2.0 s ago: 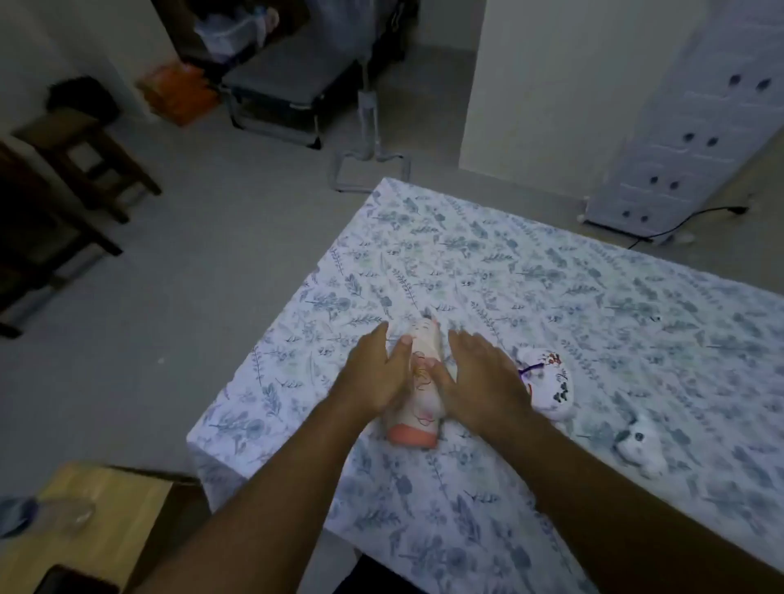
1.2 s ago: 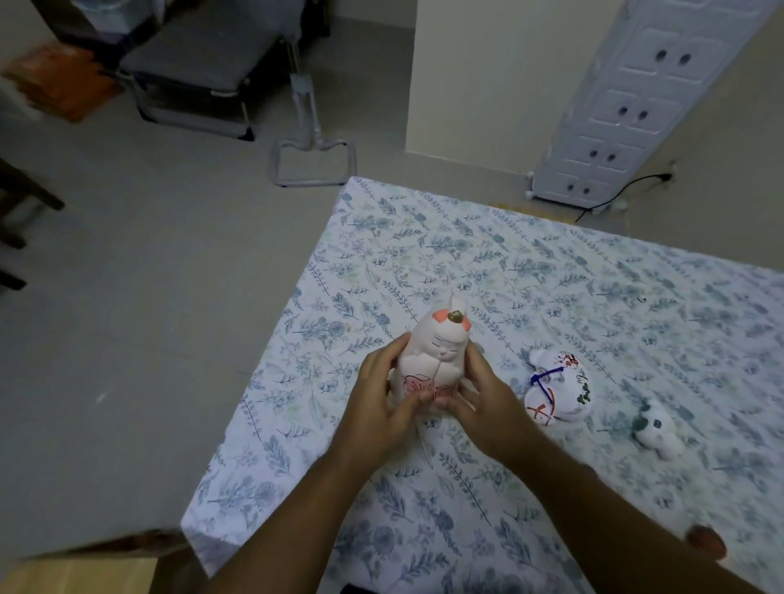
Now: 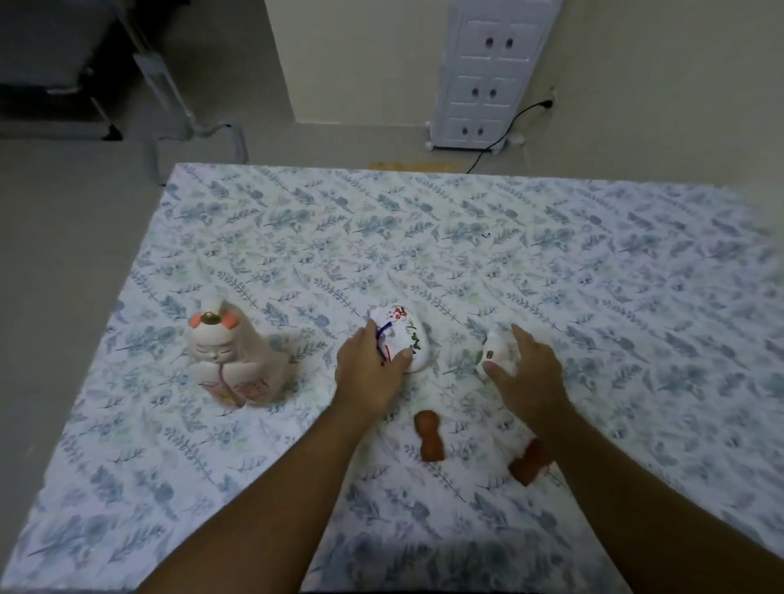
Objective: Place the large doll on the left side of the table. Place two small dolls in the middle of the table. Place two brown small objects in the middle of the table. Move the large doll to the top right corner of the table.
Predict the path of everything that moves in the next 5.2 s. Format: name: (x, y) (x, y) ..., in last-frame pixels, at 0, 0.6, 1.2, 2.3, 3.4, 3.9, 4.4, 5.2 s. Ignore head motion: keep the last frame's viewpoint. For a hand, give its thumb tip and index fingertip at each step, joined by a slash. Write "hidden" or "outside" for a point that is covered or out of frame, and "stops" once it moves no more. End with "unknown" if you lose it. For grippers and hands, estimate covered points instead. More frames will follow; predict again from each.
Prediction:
large cream doll with orange headdress: (233, 359) (233, 359) (233, 359) (233, 359) (233, 359) (233, 359) (233, 359) (419, 250)
white figurine with purple ribbon: (398, 338) (424, 318) (425, 325) stops
small white figurine: (497, 355) (487, 328) (483, 340) stops
small brown wooden figure: (429, 436) (429, 436) (429, 436) (433, 420) (444, 413) (447, 415) stops
small brown wooden figure: (530, 462) (530, 462) (530, 462) (500, 424) (483, 423) stops
left hand: (407, 347)/(378, 343) (435, 336)/(419, 301) (444, 346)/(411, 302) (450, 433)/(442, 410) (449, 430)/(453, 398) (446, 444)/(446, 393) (210, 415)/(172, 376) (385, 280)/(368, 203)
right hand: (480, 367)/(511, 337) (478, 346)/(489, 306) (462, 365)/(483, 313) (491, 438)/(499, 403) (479, 437)/(481, 430) (466, 452)/(474, 397) (244, 413)/(262, 338) (408, 318)/(443, 229)

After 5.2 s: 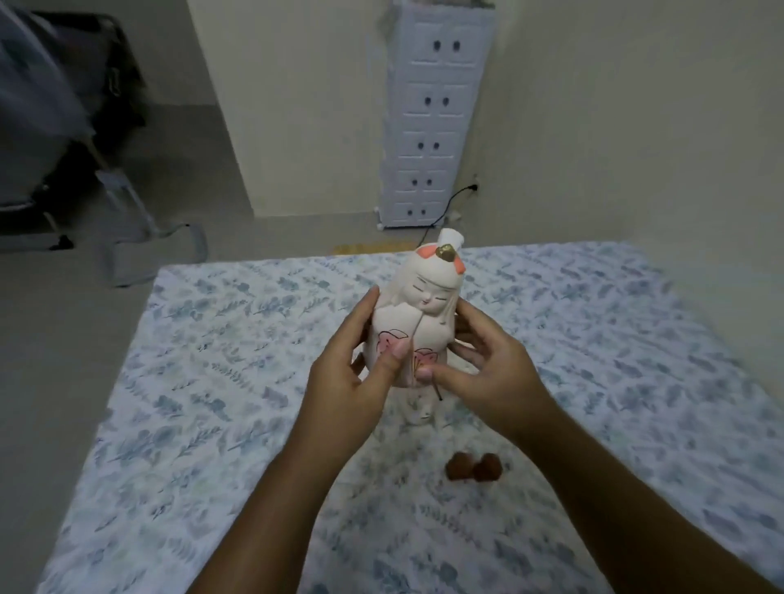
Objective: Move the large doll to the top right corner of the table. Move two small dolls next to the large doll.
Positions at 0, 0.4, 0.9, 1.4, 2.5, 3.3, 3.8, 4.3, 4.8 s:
large cream doll with orange headdress: (416, 318) (636, 310) (706, 279) (696, 273) (685, 275) stops
white figurine with purple ribbon: (414, 389) (414, 389) hidden hidden hidden (563, 368) (697, 330) stops
small white figurine: (423, 408) (423, 408) hidden hidden hidden (590, 393) (696, 368) (699, 372) (703, 373)
left hand: (404, 344)/(378, 288) (626, 298)/(617, 279) (684, 262)/(684, 260) (677, 256)/(679, 257) (469, 363)/(435, 338) (578, 379)/(573, 355) (702, 340)/(693, 322) (704, 343)/(694, 324) (703, 348)/(674, 316)
right hand: (420, 374)/(438, 300) (641, 344)/(674, 298) (694, 287)/(719, 272) (679, 284)/(715, 271) (475, 392)/(472, 353) (603, 397)/(614, 373) (702, 359)/(718, 348) (696, 366)/(716, 357) (696, 365)/(717, 360)

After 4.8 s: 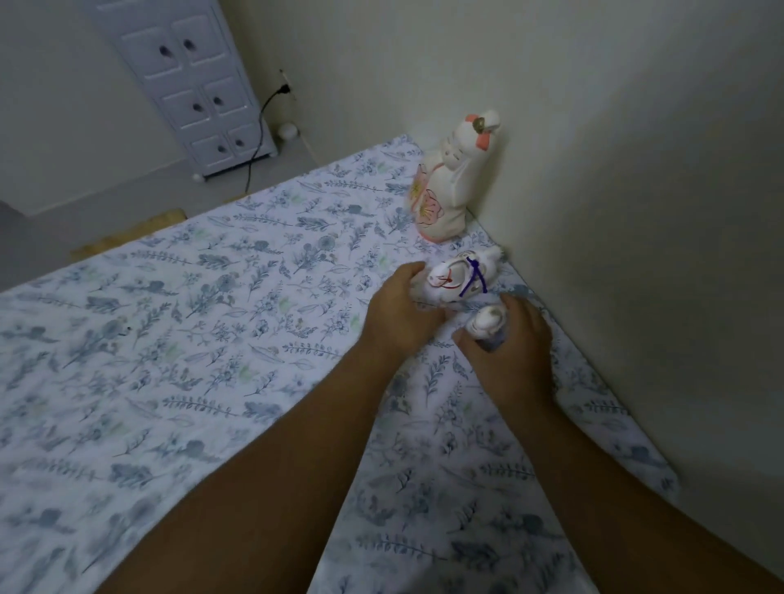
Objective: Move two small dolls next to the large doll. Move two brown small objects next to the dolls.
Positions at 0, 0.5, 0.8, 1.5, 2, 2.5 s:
small brown wooden figure: outside outside outside (254, 528) (514, 371) (525, 368)
small brown wooden figure: outside outside outside (352, 502) (551, 391) (561, 392)
left hand: (452, 311)/(424, 266) (137, 578)/(88, 512) outside (282, 537)/(282, 519) (513, 383)/(522, 358) (535, 391)/(532, 371)
right hand: (454, 332)/(491, 307) (201, 529)/(206, 460) outside/(111, 587) (351, 516)/(355, 513) (547, 390)/(550, 407) (548, 396)/(552, 394)

